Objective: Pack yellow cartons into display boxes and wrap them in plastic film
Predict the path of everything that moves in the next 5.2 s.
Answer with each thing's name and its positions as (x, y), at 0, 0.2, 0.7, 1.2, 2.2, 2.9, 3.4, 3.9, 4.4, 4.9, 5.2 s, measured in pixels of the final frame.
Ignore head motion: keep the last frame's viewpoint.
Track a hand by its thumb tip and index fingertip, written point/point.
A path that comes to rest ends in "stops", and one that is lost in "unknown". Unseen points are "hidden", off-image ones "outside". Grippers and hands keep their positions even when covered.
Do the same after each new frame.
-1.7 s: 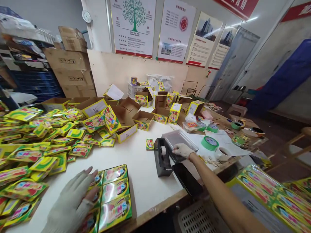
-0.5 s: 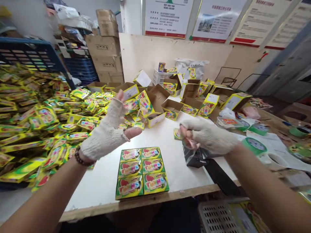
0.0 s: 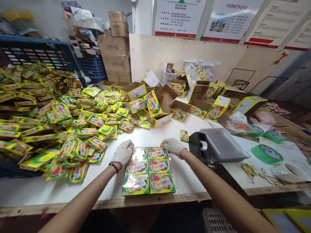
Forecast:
filled display box of yellow cartons: (148, 172) (148, 172) (148, 172) (148, 172) (148, 172) (148, 172) (148, 172) (148, 172) (148, 172) (148, 169) (158, 156)
clear plastic cover: (150, 170) (147, 171) (149, 171) (149, 169) (150, 168) (147, 169) (146, 169) (148, 168) (150, 168) (148, 168) (158, 154)
left hand: (134, 145)/(131, 149) (132, 147)/(130, 149) (134, 149)/(133, 151) (165, 161)/(168, 153) (173, 174)/(170, 154) (170, 173)/(169, 153) (170, 173)/(169, 153) (171, 176)/(170, 154) (167, 165)/(170, 154) (139, 195)/(155, 188) (155, 180)/(163, 172)
right hand: (161, 145)/(162, 148) (162, 147)/(161, 151) (161, 147)/(159, 152) (169, 172)/(166, 153) (179, 184)/(177, 180) (218, 156)/(214, 161) (214, 170)/(213, 176) (192, 172)/(197, 179) (172, 167)/(176, 171) (199, 166)/(198, 168) (214, 157)/(209, 161)

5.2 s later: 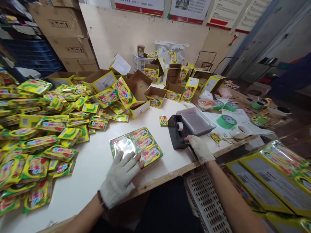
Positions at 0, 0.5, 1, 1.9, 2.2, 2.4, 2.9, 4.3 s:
filled display box of yellow cartons: (136, 149) (139, 143) (139, 144) (139, 143) (139, 142) (140, 145) (139, 141) (140, 139)
clear plastic cover: (136, 148) (139, 142) (139, 142) (139, 142) (139, 141) (140, 143) (139, 140) (140, 137)
left hand: (136, 174)/(144, 164) (142, 161)/(147, 156) (138, 164)/(143, 160) (144, 162)/(145, 157) (123, 144)/(125, 139) (123, 162)/(127, 152) (131, 169)/(139, 160) (138, 164)/(144, 155)
right hand: (189, 135)/(185, 140) (188, 150)/(188, 156) (166, 162)/(166, 168) (155, 154)/(155, 163) (153, 134)/(155, 138) (150, 137)/(149, 131) (189, 139)/(186, 138) (146, 154)/(151, 164)

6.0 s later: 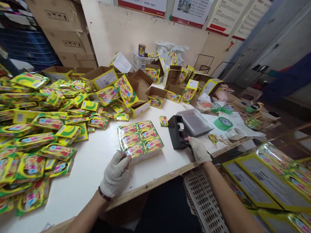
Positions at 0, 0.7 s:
right hand: (189, 136)/(187, 140) (186, 148)/(187, 153)

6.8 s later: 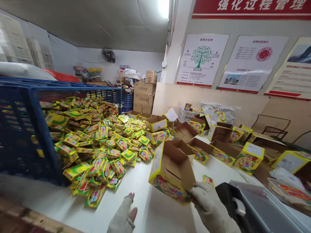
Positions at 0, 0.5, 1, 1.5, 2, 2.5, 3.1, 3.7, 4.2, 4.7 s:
open cardboard display box: (173, 172) (175, 189) (178, 206) (180, 204) stops
stack of yellow cartons: hidden hidden hidden (135, 202) outside (152, 227) (143, 224) (145, 218) (142, 222) outside
left hand: (130, 210)/(133, 193) (104, 158)/(101, 157) (131, 189)/(129, 180) (128, 209)/(133, 188) (132, 208)/(130, 189) (130, 222)/(130, 220) (128, 204)/(129, 199) (132, 229)/(130, 214) (131, 220)/(134, 218) (125, 209)/(125, 214)

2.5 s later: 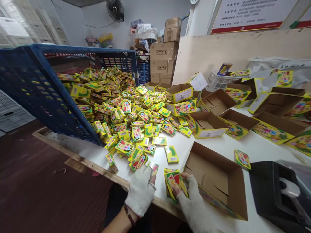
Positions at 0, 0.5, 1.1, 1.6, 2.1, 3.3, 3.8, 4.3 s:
stack of yellow cartons: (175, 184) (167, 181) (168, 177) (166, 179) (164, 186) (160, 179) (166, 179) (197, 183)
left hand: (155, 177)/(155, 175) (153, 165)/(152, 160) (157, 182)/(154, 171) (156, 176)/(159, 175) (150, 168)/(150, 170) (153, 157)/(155, 158) (148, 144)/(156, 148) (188, 163)/(187, 162)
right hand: (175, 184)/(175, 175) (168, 184)/(165, 175) (173, 171)/(167, 170) (167, 176)/(166, 173) (173, 194)/(161, 176) (162, 196)/(161, 161) (169, 189)/(170, 161) (197, 181)/(194, 183)

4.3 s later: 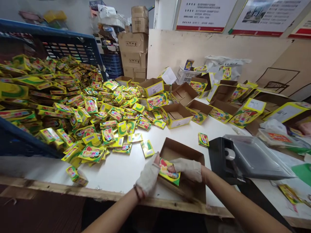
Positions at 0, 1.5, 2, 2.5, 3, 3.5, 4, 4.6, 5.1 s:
stack of yellow cartons: (169, 172) (164, 178) (158, 177) (156, 181) stops
yellow carton: (76, 175) (76, 175) (76, 175) (73, 177) (134, 170) (160, 161) hidden hidden hidden
yellow carton: (92, 153) (92, 153) (92, 153) (92, 153) (92, 153) (92, 153) (141, 159) (153, 156) (152, 156)
left hand: (160, 155)/(161, 154) (162, 202)/(165, 201) (159, 198)/(159, 198) (82, 177)/(73, 170) (136, 186)/(129, 160) (93, 156)/(103, 147) (136, 162)/(140, 148) (162, 190)/(156, 184) (122, 149)/(128, 146)
right hand: (168, 170)/(167, 172) (166, 156)/(163, 158) (166, 166)/(162, 159) (164, 164)/(159, 155) (139, 166)/(132, 170) (160, 160)/(158, 154) (152, 154)/(151, 148) (160, 156)/(159, 156) (159, 158)/(160, 161)

